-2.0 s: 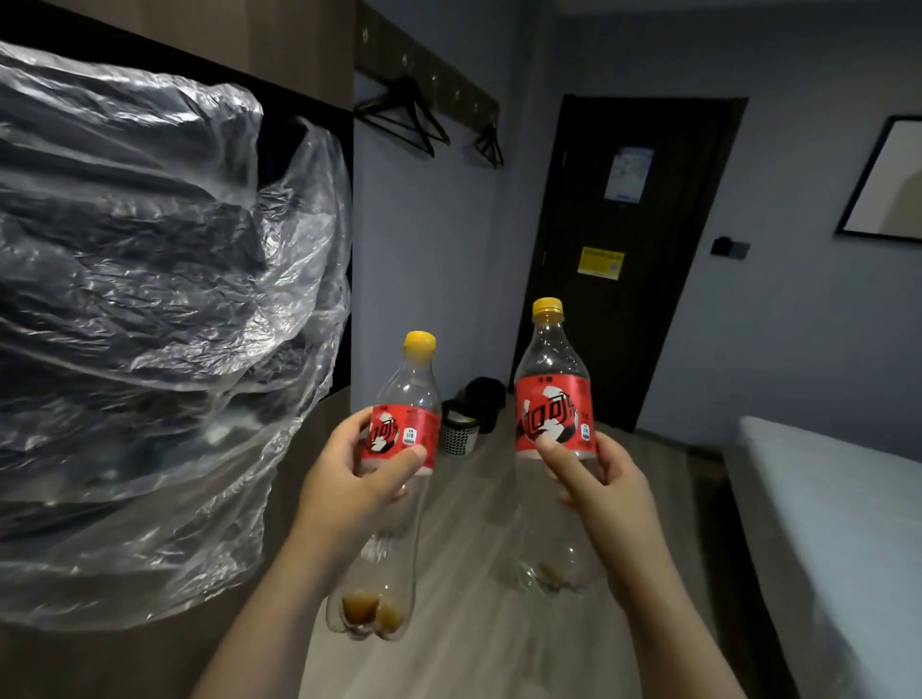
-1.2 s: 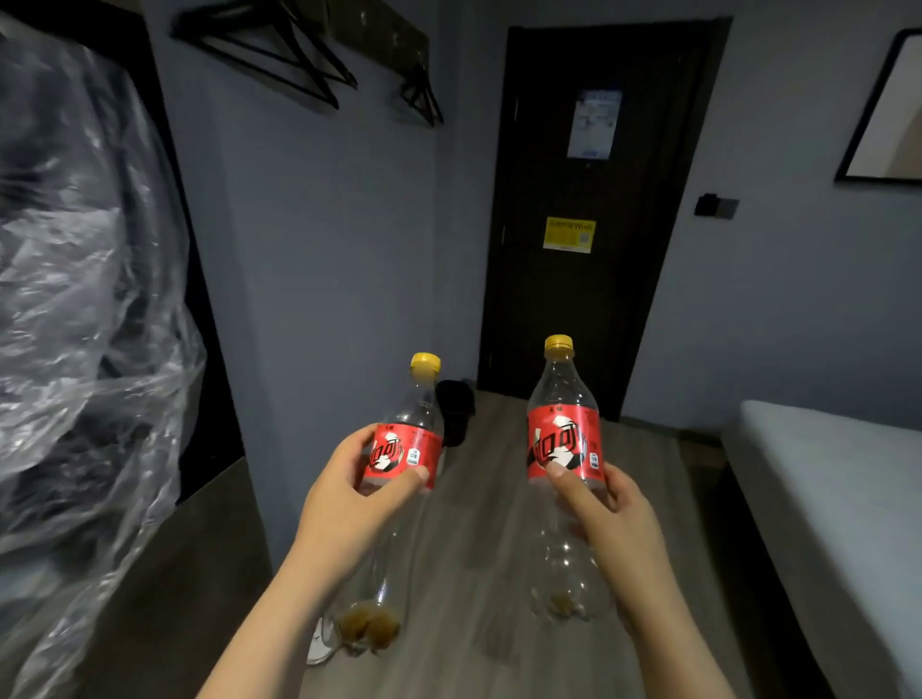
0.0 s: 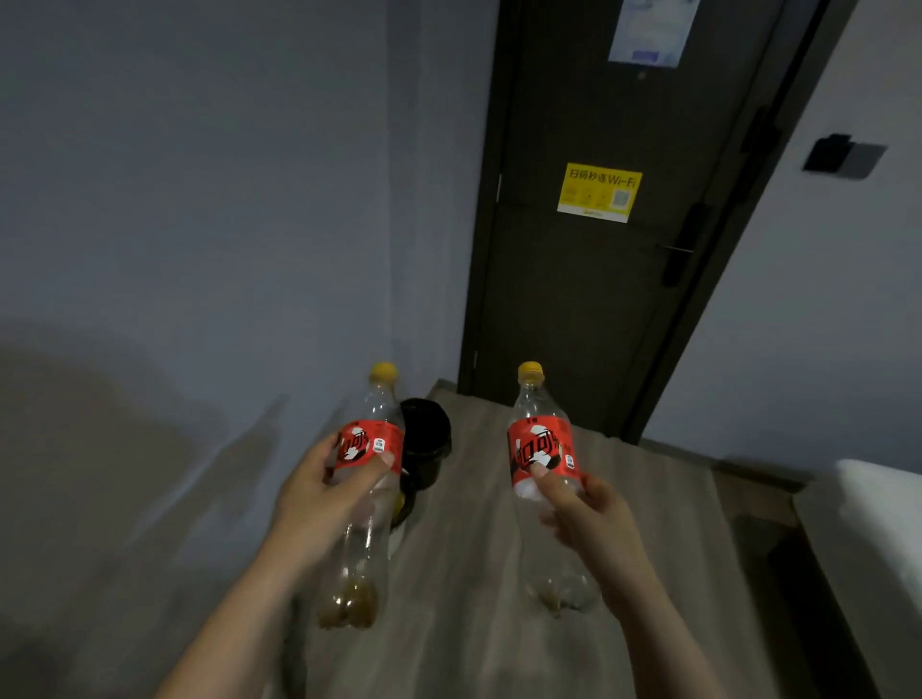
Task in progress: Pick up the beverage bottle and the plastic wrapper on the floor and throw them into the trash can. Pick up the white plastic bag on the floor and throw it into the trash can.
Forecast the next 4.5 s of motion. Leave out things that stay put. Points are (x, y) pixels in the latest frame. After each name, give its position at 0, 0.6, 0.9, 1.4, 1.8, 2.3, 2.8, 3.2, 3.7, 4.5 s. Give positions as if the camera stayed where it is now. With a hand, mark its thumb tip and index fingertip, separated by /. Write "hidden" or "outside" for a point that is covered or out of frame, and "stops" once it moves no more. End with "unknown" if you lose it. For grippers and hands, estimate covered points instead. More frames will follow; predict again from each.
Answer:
cola bottle with red label and yellow cap: (363, 497) (400, 361) (390, 336) (394, 347) (408, 371) (414, 380) (420, 388) hidden hidden hidden
cola bottle with red label and yellow cap: (546, 490) (500, 339) (466, 316) (460, 333) (470, 349) (467, 381) (439, 399) hidden hidden hidden
left hand: (388, 458)/(368, 427) (428, 345)/(398, 332) (406, 321)/(389, 319) (410, 336)/(395, 332) (424, 361)/(408, 362) (422, 389)/(406, 391) (402, 402)/(400, 406) (388, 394)/(385, 398) (372, 350)/(367, 355) (321, 294)/(301, 287)
right hand: (536, 470)/(540, 475) (495, 325)/(501, 335) (462, 307)/(470, 313) (455, 324)/(463, 332) (462, 337)/(472, 351) (460, 371)/(469, 383) (428, 391)/(441, 402) (423, 389)/(430, 392) (419, 351)/(419, 349) (344, 270)/(318, 265)

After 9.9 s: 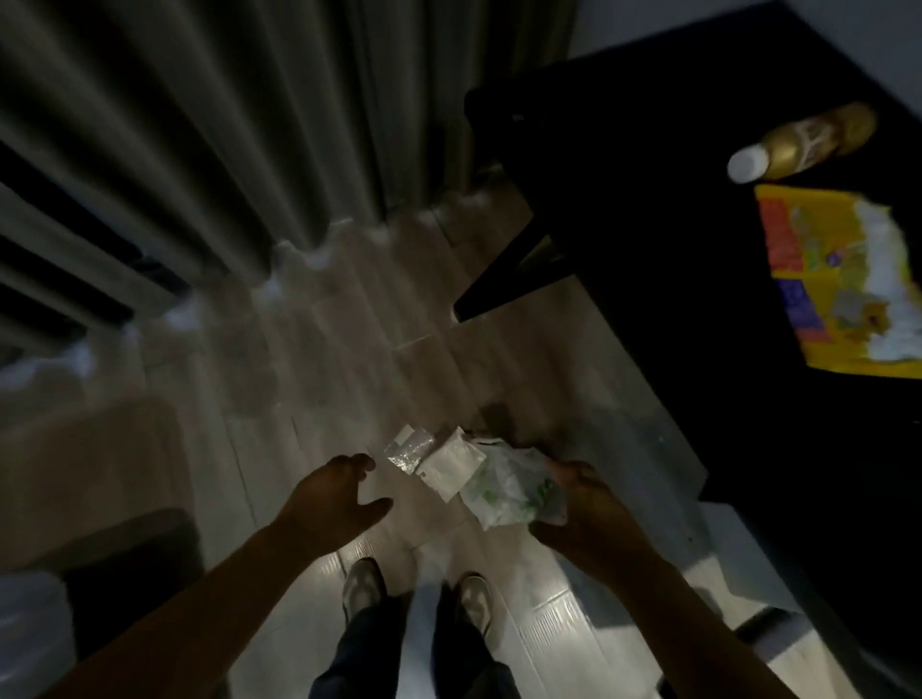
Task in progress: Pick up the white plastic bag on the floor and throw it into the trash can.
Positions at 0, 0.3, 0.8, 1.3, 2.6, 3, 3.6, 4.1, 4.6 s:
white and clear plastic wrappers: (451, 464) (451, 464) (451, 464) (453, 463) (452, 441) (439, 409) (428, 387) (603, 300) hidden
white plastic bag with green print: (511, 486) (511, 486) (511, 486) (504, 475) (493, 466) (493, 434) (518, 424) outside hidden
left hand: (393, 499)/(375, 459) (417, 469)/(396, 438) (438, 464)/(415, 432) (446, 469)/(419, 431) (440, 445)/(430, 431) (427, 414)/(417, 400) (408, 409)/(386, 385) (500, 391)/(407, 227) unknown
right hand: (527, 519)/(537, 458) (495, 486)/(524, 442) (477, 488)/(512, 447) (470, 489)/(505, 452) (485, 461)/(495, 451) (488, 426)/(495, 420) (495, 400)/(508, 387) unknown

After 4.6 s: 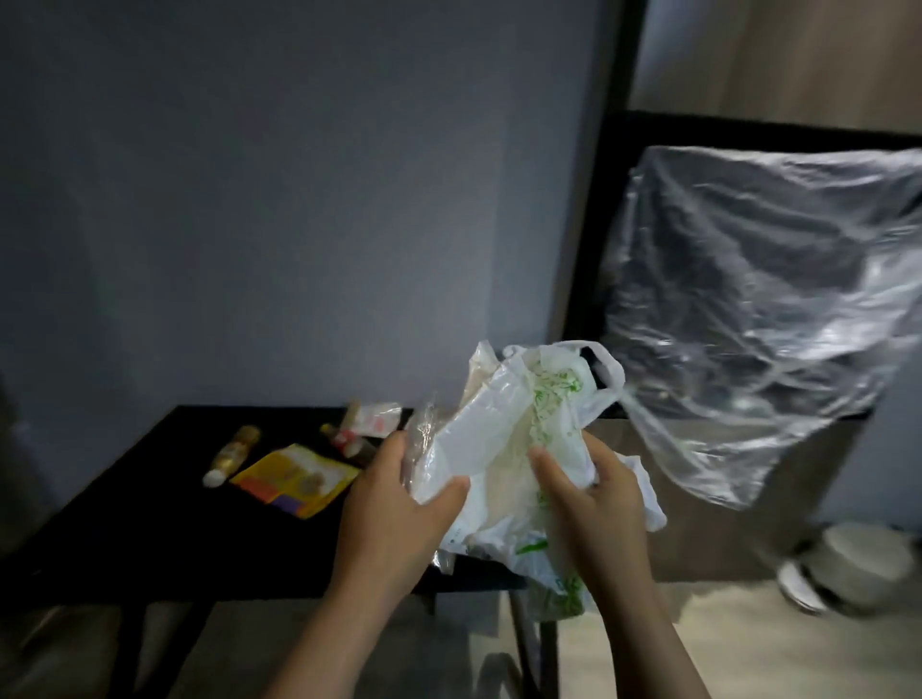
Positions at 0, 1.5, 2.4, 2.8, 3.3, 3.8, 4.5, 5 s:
white and clear plastic wrappers: (468, 447) outside outside outside outside outside outside outside
white plastic bag with green print: (555, 473) outside outside outside outside outside outside outside
left hand: (464, 483)/(443, 445) outside outside outside outside outside outside outside
right hand: (536, 452)/(534, 438) outside outside outside outside outside outside outside

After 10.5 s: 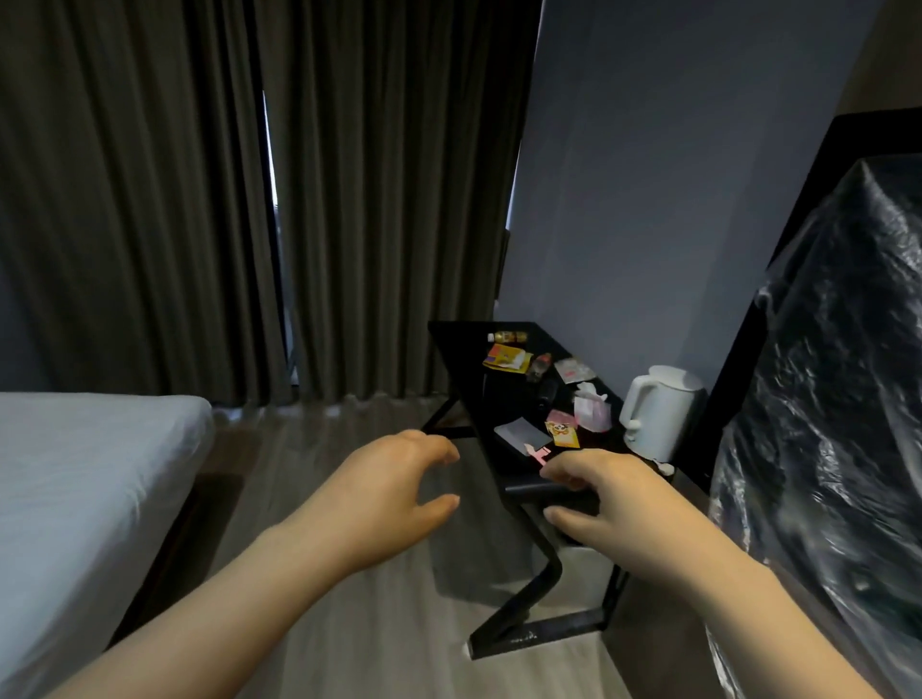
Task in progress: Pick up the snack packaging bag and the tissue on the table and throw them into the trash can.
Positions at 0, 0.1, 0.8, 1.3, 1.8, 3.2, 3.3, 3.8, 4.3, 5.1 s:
flat clear plastic bag: (521, 435) (521, 435) (521, 435) (521, 435) (521, 435) (521, 435) (521, 433) (527, 429) (536, 437) (542, 435)
left hand: (466, 490)/(469, 441) (453, 464)/(457, 425) (439, 386)/(442, 375) (433, 364)/(440, 359) (469, 359)/(476, 355) (506, 384)/(514, 388) (507, 385)/(515, 389) (519, 390)/(525, 393) (546, 390)/(554, 392) (558, 426)/(566, 414)
right hand: (541, 509)/(533, 473) (526, 493)/(518, 462) (492, 407)/(492, 393) (481, 389)/(487, 382) (512, 390)/(520, 389) (510, 428)/(554, 446) (511, 429)/(556, 444) (518, 432)/(567, 424) (531, 432)/(570, 428) (532, 437)/(577, 435)

